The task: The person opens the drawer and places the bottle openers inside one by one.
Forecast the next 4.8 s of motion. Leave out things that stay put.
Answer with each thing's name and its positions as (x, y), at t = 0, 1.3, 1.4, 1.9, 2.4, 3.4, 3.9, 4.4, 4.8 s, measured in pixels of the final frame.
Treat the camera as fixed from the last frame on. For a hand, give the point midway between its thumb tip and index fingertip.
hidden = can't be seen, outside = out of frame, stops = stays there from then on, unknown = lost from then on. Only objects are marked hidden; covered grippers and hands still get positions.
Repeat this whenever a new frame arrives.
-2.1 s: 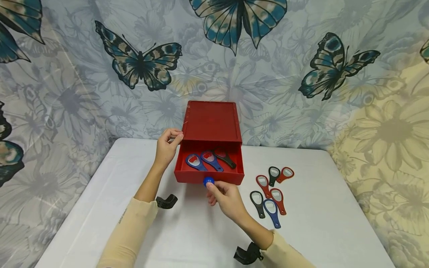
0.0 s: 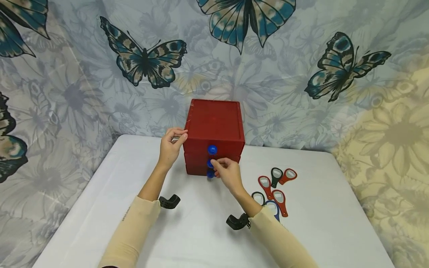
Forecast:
red middle drawer with blue knob: (210, 162) (211, 166) (211, 168) (210, 177) (211, 182) stops
right hand: (218, 164) (215, 173) (215, 176) (214, 197) (213, 208) (215, 210) (242, 213) (276, 200) (288, 205)

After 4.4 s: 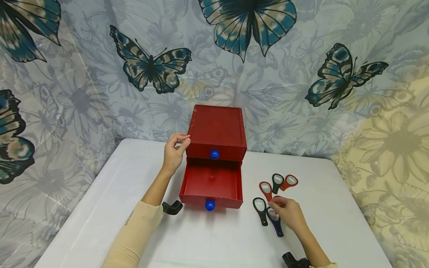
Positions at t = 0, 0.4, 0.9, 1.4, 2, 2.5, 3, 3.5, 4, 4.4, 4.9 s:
red bottle opener: (282, 207) (282, 207) (282, 207) (283, 206) (283, 205) (283, 202) (283, 197) (280, 185) (272, 176) (263, 171) (252, 170)
right hand: (277, 204) (289, 210) (292, 216) (292, 215) (292, 213) (292, 210) (291, 202) (288, 191) (281, 183) (272, 179) (260, 175)

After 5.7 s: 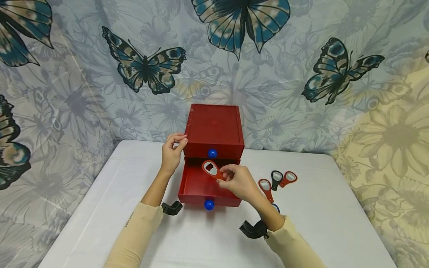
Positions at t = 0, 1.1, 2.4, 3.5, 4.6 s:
red bottle opener: (214, 172) (199, 181) (194, 183) stops
right hand: (224, 179) (207, 187) (237, 173) (295, 172) (305, 189)

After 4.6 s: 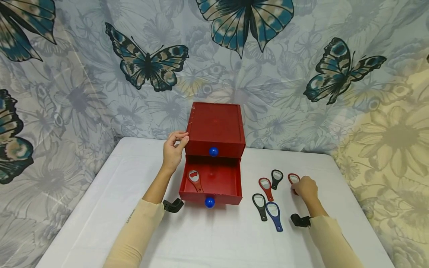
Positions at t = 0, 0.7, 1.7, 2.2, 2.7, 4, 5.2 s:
red bottle opener: (295, 182) (294, 183) (284, 158) (266, 152) (245, 155) (213, 174) (211, 181)
right hand: (305, 188) (302, 188) (292, 162) (276, 157) (256, 159) (220, 178) (234, 168)

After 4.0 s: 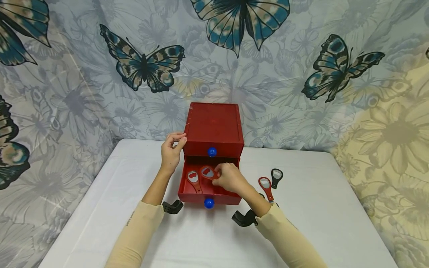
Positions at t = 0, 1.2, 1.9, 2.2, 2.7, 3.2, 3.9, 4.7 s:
dark green bottle opener: (276, 177) (276, 177) (276, 177) (275, 176) (276, 177) (276, 176) (269, 170) (249, 169)
right hand: (219, 178) (233, 168) (271, 181) (283, 185) (289, 187) (286, 185) (278, 177) (260, 176)

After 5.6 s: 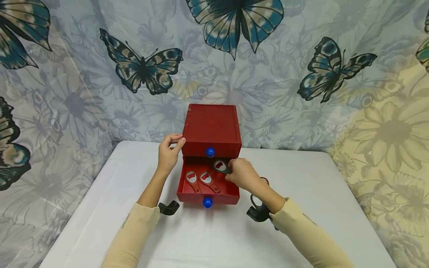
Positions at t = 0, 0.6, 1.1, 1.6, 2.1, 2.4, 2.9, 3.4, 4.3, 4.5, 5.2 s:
red middle drawer with blue knob: (208, 184) (208, 184) (208, 184) (208, 184) (208, 184) (208, 184) (209, 181) (210, 172) (210, 164) stops
dark green bottle opener: (223, 168) (220, 174) (221, 177) (221, 176) (221, 176) (221, 176) (221, 176) hidden hidden hidden hidden
right hand: (233, 175) (232, 178) (228, 175) (226, 192) (216, 212) (212, 208) (212, 200) (215, 181) (216, 177) (217, 181) (216, 182)

